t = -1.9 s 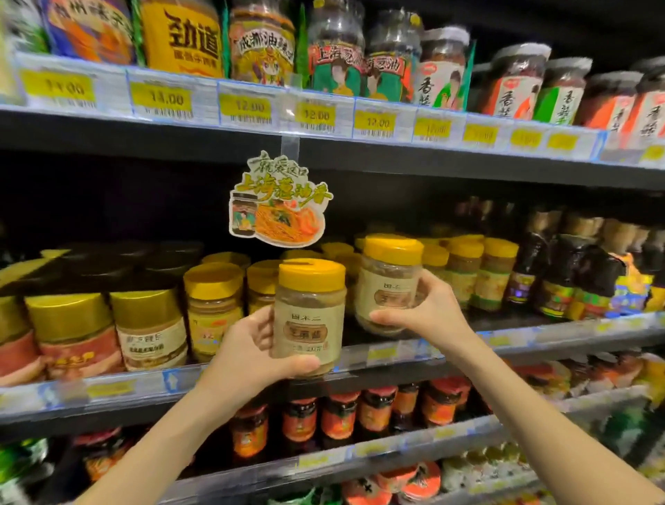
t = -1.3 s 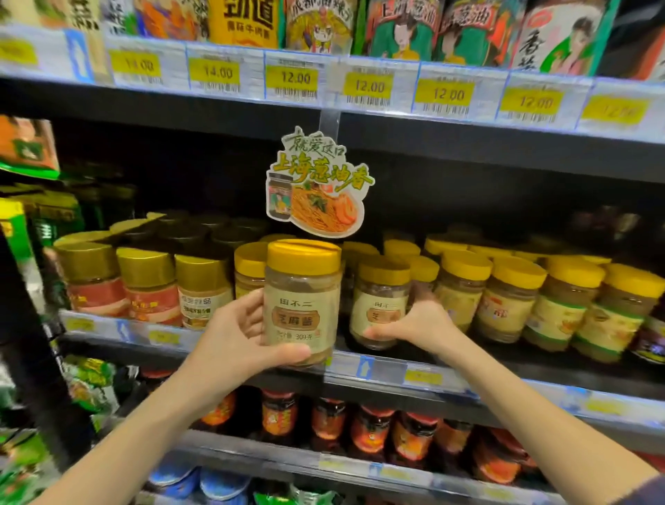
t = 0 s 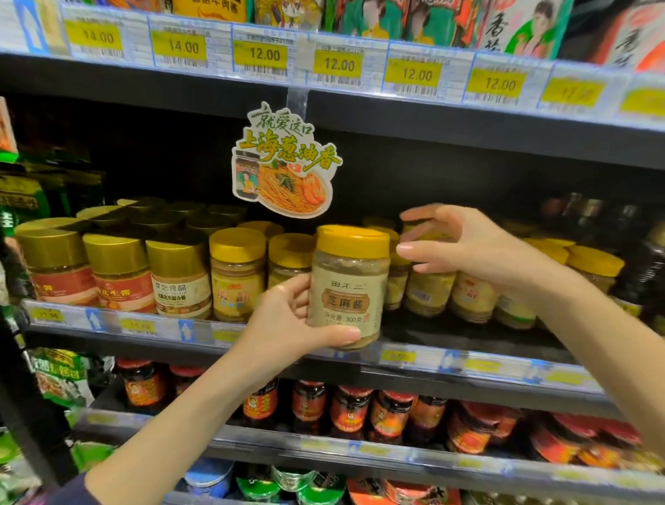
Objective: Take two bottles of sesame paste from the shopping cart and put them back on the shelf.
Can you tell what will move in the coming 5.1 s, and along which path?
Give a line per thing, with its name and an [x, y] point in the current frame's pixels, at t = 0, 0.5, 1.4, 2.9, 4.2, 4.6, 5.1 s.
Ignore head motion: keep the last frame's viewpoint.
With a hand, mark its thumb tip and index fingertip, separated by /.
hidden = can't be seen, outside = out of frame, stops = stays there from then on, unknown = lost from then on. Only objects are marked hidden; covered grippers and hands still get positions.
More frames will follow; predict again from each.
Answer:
sesame paste jar with yellow lid and beige label: [348, 286] [429, 296] [415, 298] [379, 333] hidden hidden hidden
left hand: [356, 342]/[334, 277] [429, 343]/[411, 286] [323, 372]/[308, 312] outside/[52, 425] unknown
right hand: [401, 252]/[390, 214] [418, 276]/[411, 247] [407, 298]/[411, 248] [191, 457]/[201, 373] outside outside outside

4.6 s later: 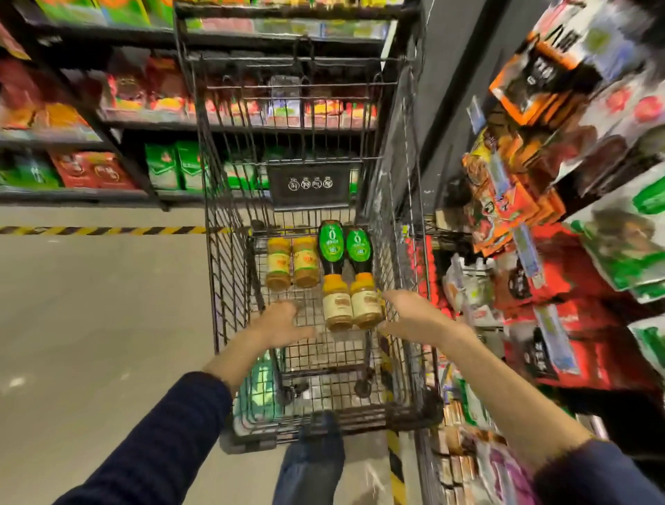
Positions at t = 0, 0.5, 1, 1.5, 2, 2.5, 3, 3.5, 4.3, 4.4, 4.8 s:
sesame paste jar with yellow lid and beige label: [365, 301] [365, 301] [365, 301] [366, 301] [360, 306] [355, 306] [368, 249] [490, 206] hidden hidden hidden
sesame paste jar with yellow lid and beige label: [337, 305] [337, 305] [337, 303] [325, 271] [298, 249] [297, 240] [311, 211] [373, 165] hidden hidden hidden
left hand: [322, 330]/[298, 314] [338, 311]/[325, 313] [347, 315]/[340, 311] [339, 277]/[328, 278] [308, 253]/[304, 256] [308, 247]/[303, 250] [322, 231]/[315, 222] [378, 218]/[385, 185] unknown
right hand: [380, 324]/[382, 301] [368, 293]/[366, 277] [368, 302]/[369, 281] [363, 304]/[370, 296] [347, 314]/[357, 310] [340, 305]/[354, 308] [355, 262]/[363, 257] [457, 254]/[482, 216] unknown

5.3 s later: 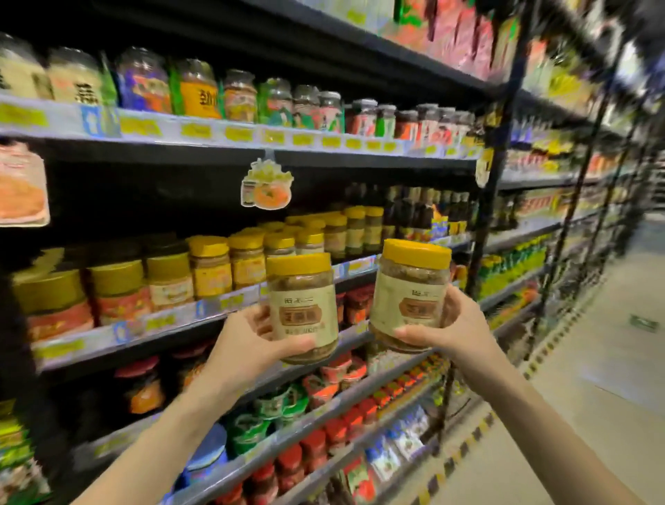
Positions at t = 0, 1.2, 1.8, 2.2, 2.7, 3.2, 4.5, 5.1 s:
sesame paste jar with yellow lid and beige label: [409, 296] [369, 224] [337, 245] [333, 247] [344, 239] stops
sesame paste jar with yellow lid and beige label: [302, 307] [334, 226] [330, 226] [333, 225] [339, 231] [373, 226] [359, 241] [358, 241]
left hand: [319, 344]/[302, 309] [348, 243]/[329, 226] [348, 241]/[324, 227] [355, 238]/[325, 227] [356, 245]/[334, 232] [382, 243]/[363, 229] [354, 272]/[326, 260] [344, 281]/[327, 257]
right hand: [394, 341]/[407, 291] [365, 242]/[362, 221] [340, 262]/[330, 240] [335, 266]/[325, 241] [349, 239]/[336, 224] [381, 213]/[354, 205] [359, 240]/[347, 216] [359, 241]/[350, 215]

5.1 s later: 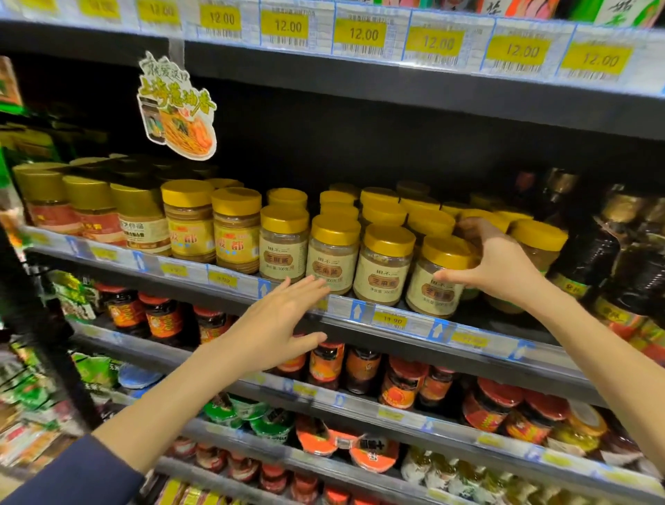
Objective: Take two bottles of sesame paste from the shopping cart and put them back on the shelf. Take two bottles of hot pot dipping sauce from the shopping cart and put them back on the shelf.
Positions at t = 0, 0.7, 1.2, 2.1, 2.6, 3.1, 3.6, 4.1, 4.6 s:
left hand: [332, 330]/[336, 275] outside outside outside outside outside outside outside outside
right hand: [432, 278]/[456, 222] [70, 371]/[76, 308] outside outside outside outside outside outside outside

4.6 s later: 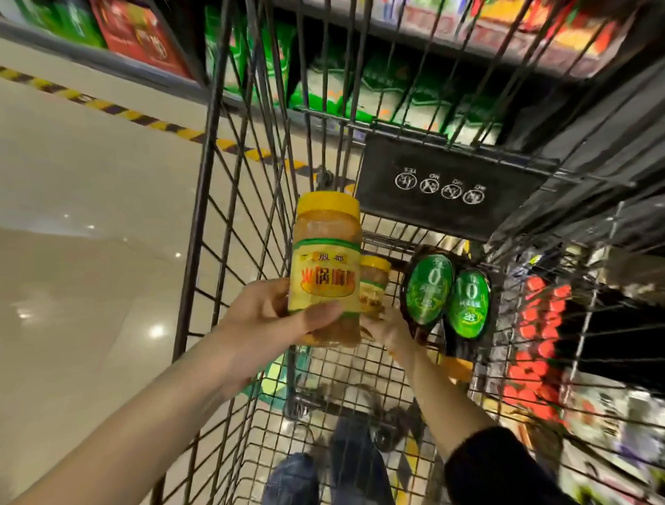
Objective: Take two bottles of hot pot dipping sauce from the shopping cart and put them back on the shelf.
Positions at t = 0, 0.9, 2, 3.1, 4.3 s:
hot pot sauce jar with yellow and green label: [325, 268] [330, 216] hidden hidden hidden
hot pot sauce jar with yellow and green label: [370, 292] [410, 248] hidden hidden hidden
left hand: [364, 308]/[349, 297] [346, 321]/[337, 278] unknown
right hand: [355, 318]/[361, 315] [391, 296]/[405, 282] unknown

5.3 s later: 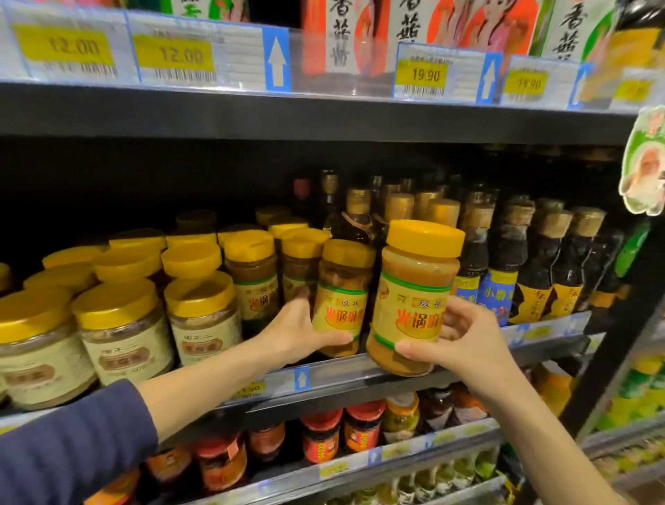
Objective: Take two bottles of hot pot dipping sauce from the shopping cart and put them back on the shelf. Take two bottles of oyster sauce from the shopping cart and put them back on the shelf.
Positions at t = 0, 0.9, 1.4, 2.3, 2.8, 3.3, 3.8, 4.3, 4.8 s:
hot pot sauce jar with yellow and green label: [412, 297] [400, 304] [335, 304] [278, 295] [278, 309] stops
left hand: [354, 337]/[336, 301] [355, 345]/[344, 317] [351, 255]/[329, 197] [310, 259]/[290, 212] [305, 292]/[289, 238] [299, 293]/[286, 236] [294, 293]/[291, 222] outside/[204, 447] unknown
right hand: [399, 356]/[402, 299] [385, 365]/[391, 307] [321, 363]/[335, 303] [309, 394]/[326, 323] [335, 415]/[348, 355] [333, 408]/[345, 351] [338, 418]/[347, 355] [369, 493]/[359, 396] outside

